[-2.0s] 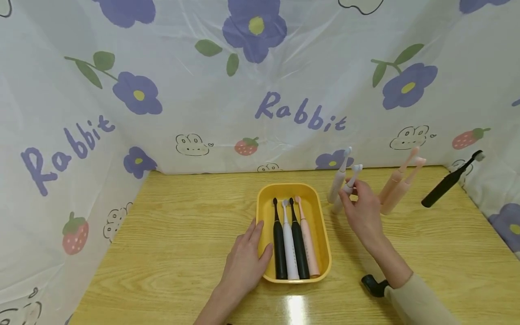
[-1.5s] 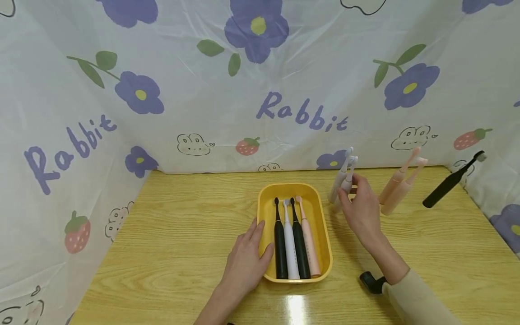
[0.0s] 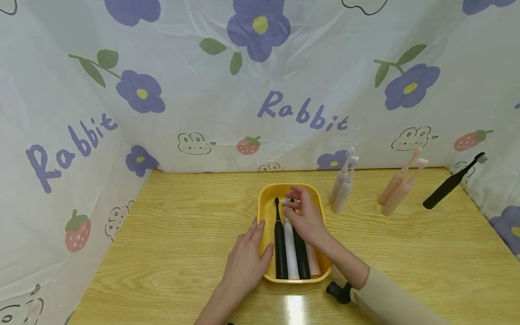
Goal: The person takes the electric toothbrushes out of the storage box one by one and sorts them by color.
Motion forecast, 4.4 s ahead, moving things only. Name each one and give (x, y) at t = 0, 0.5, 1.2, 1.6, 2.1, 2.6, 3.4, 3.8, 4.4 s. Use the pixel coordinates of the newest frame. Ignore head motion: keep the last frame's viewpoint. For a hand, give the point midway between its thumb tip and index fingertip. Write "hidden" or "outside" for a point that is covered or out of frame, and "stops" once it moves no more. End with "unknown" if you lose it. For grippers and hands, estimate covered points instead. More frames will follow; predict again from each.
black electric toothbrush with black bristles: (280, 244) (277, 245) (272, 239) (277, 233) (317, 212) (407, 196) (460, 197) stops
right hand: (278, 196) (270, 201) (259, 220) (265, 216) (306, 196) (395, 183) (455, 189) (451, 187) (451, 185)

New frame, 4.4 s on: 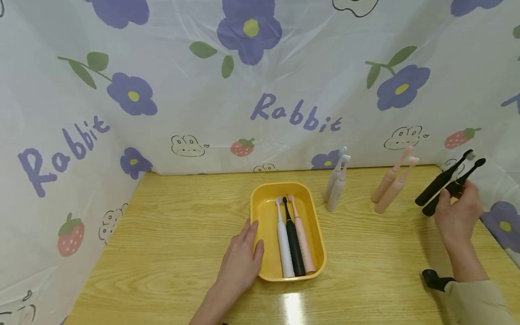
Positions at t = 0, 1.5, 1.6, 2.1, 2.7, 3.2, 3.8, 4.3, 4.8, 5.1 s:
white electric toothbrush: (284, 243) (284, 243) (284, 243) (279, 244) (273, 243) (279, 238) (320, 202) (344, 202) stops
right hand: (442, 184) (301, 189) (290, 194) (271, 201) (257, 222) (264, 221) (306, 198) (333, 196) stops

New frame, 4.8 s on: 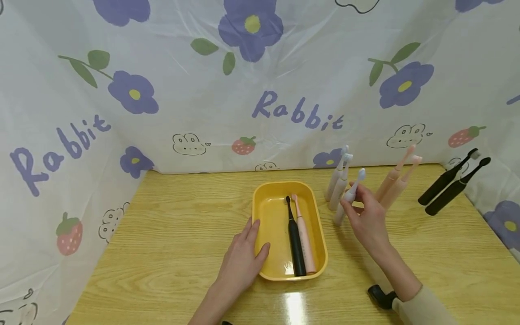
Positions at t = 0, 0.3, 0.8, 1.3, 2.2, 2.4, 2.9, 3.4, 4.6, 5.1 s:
black electric toothbrush with gray bristles: (295, 241) (295, 241) (295, 241) (295, 241) (295, 241) (295, 241) (282, 243) (271, 241) (293, 220) (346, 203)
right hand: (337, 193) (336, 191) (336, 193) (332, 197) (282, 204) (280, 204) (271, 210) (260, 231) (283, 209) (336, 194)

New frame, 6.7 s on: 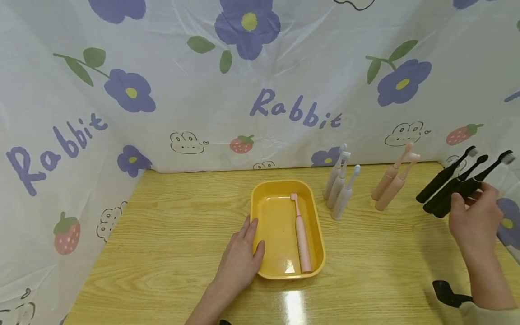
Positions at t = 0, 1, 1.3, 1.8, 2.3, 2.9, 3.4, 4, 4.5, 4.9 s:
black electric toothbrush with gray bristles: (466, 189) (460, 201) stops
pink electric toothbrush: (302, 238) (302, 238) (302, 238) (302, 238) (302, 238) (302, 238) (302, 238) (276, 247) (274, 244) (273, 242)
right hand: (461, 189) (452, 200) (452, 199) (471, 194) (430, 167) (292, 185) (283, 195) (264, 217) (261, 234) (263, 232)

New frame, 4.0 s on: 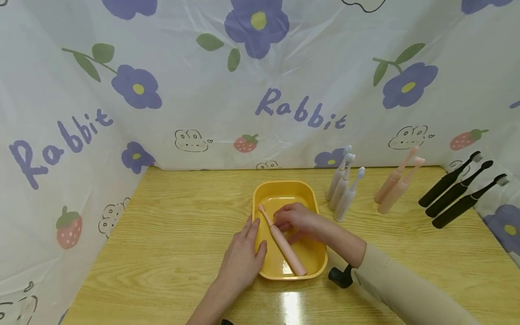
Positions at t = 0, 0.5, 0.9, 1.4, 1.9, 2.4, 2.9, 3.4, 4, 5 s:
pink electric toothbrush: (284, 244) (281, 241) (282, 240) (284, 232) (302, 209) (361, 192) (411, 187) (429, 195) (412, 200) (406, 200)
right hand: (267, 217) (264, 234) (265, 232) (269, 222) (287, 200) (345, 185) (395, 182) (415, 190) (400, 197) (398, 197)

